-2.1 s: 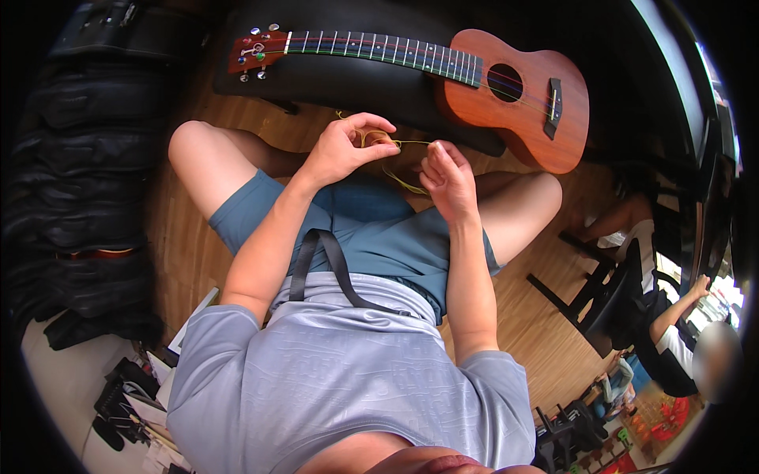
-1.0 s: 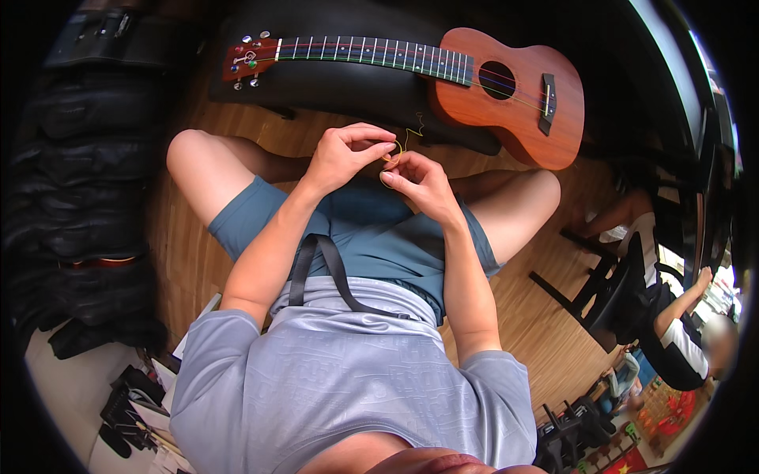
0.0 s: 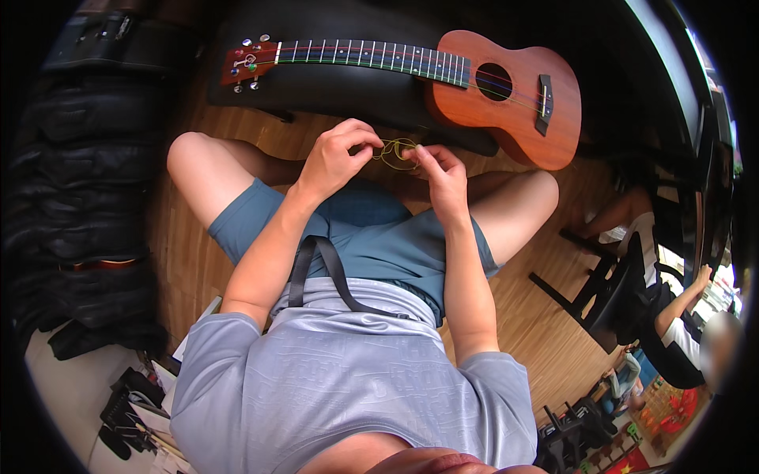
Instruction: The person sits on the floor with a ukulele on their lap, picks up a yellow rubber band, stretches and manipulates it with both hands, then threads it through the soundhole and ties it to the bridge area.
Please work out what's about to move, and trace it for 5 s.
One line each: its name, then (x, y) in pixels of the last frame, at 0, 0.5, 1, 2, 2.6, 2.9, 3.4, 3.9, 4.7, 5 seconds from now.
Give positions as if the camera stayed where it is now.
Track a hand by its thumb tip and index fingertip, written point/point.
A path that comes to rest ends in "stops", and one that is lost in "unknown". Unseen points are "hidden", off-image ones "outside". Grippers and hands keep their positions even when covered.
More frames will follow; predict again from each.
yellow ukulele string: (397, 153) (397, 135) (384, 147) (390, 150) (389, 157) (389, 154) (393, 149) stops
left hand: (370, 146)/(377, 141) (348, 126)/(356, 123) (366, 133)/(371, 125) (378, 150)/(380, 133) (384, 149)/(383, 143) (385, 149)/(381, 148) (384, 149)/(381, 150) (384, 147)/(381, 147) (386, 158)/(388, 154) (386, 151)/(387, 146)
right hand: (420, 149)/(412, 152) (452, 147)/(451, 168) (411, 161)/(410, 164) (421, 154)/(417, 153) (395, 162)/(393, 156) (397, 161)/(395, 157) (395, 160)/(391, 159) (397, 157)/(390, 158) (403, 155)/(391, 158) (406, 153)/(394, 159)

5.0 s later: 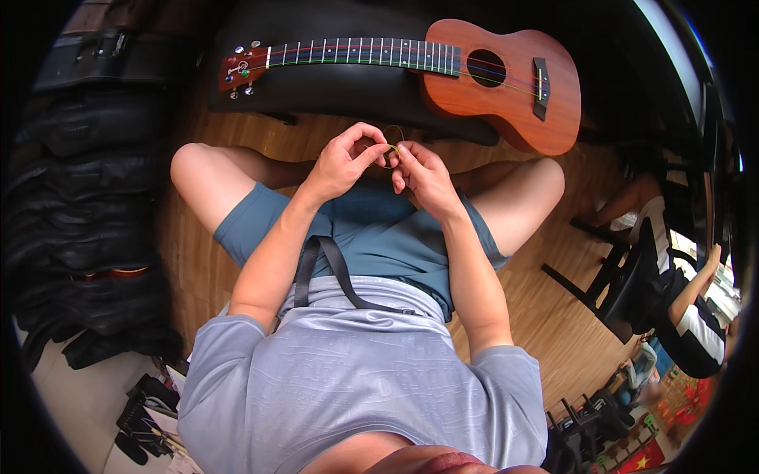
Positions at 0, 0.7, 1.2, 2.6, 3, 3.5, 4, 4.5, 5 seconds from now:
yellow ukulele string: (393, 146) (389, 148) (382, 150) (375, 137) (375, 143) (373, 149) (375, 142) (373, 144) (382, 165)
left hand: (383, 147)/(385, 142) (387, 149)/(389, 143) (372, 129)/(399, 144) (330, 115)/(355, 132) (373, 141)/(369, 143) (357, 122)/(355, 125) (346, 116)/(350, 123) (330, 114)/(333, 119) (286, 105)/(317, 133)
right hand: (404, 147)/(393, 154) (398, 149)/(388, 158) (396, 149)/(385, 156) (421, 135)/(408, 137) (416, 138)/(403, 140) (407, 148)/(394, 155) (418, 150)/(433, 174) (427, 153)/(423, 169) (488, 158)/(476, 165)

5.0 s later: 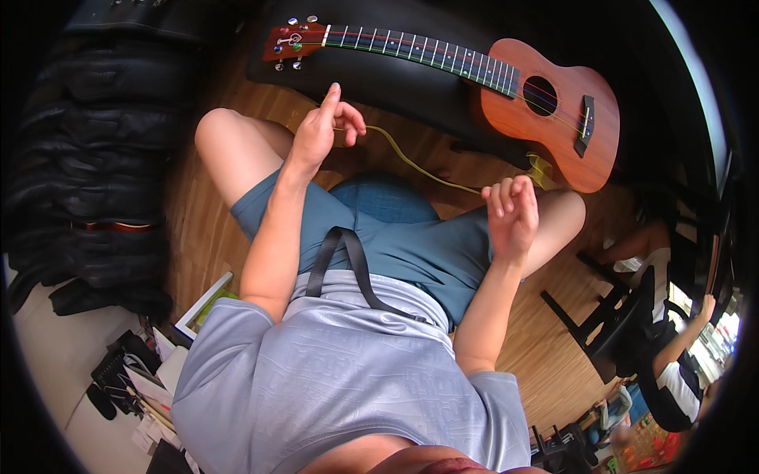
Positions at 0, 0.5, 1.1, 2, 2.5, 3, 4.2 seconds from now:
yellow ukulele string: (421, 169) (357, 159) (381, 244) (599, 106) (604, 119) (616, 126) (615, 120)
left hand: (333, 88)/(359, 123) (343, 113)/(339, 143) (437, 197)/(419, 207) (608, 104)/(608, 94) (633, 102)/(626, 92) (625, 71)/(615, 61) (612, 64)/(601, 54)
right hand: (524, 183)/(512, 187) (444, 235)/(453, 223) (454, 216)/(456, 203) (608, 132)/(612, 124) (616, 130)/(615, 123) (616, 137)/(612, 129) (612, 122)/(612, 117)

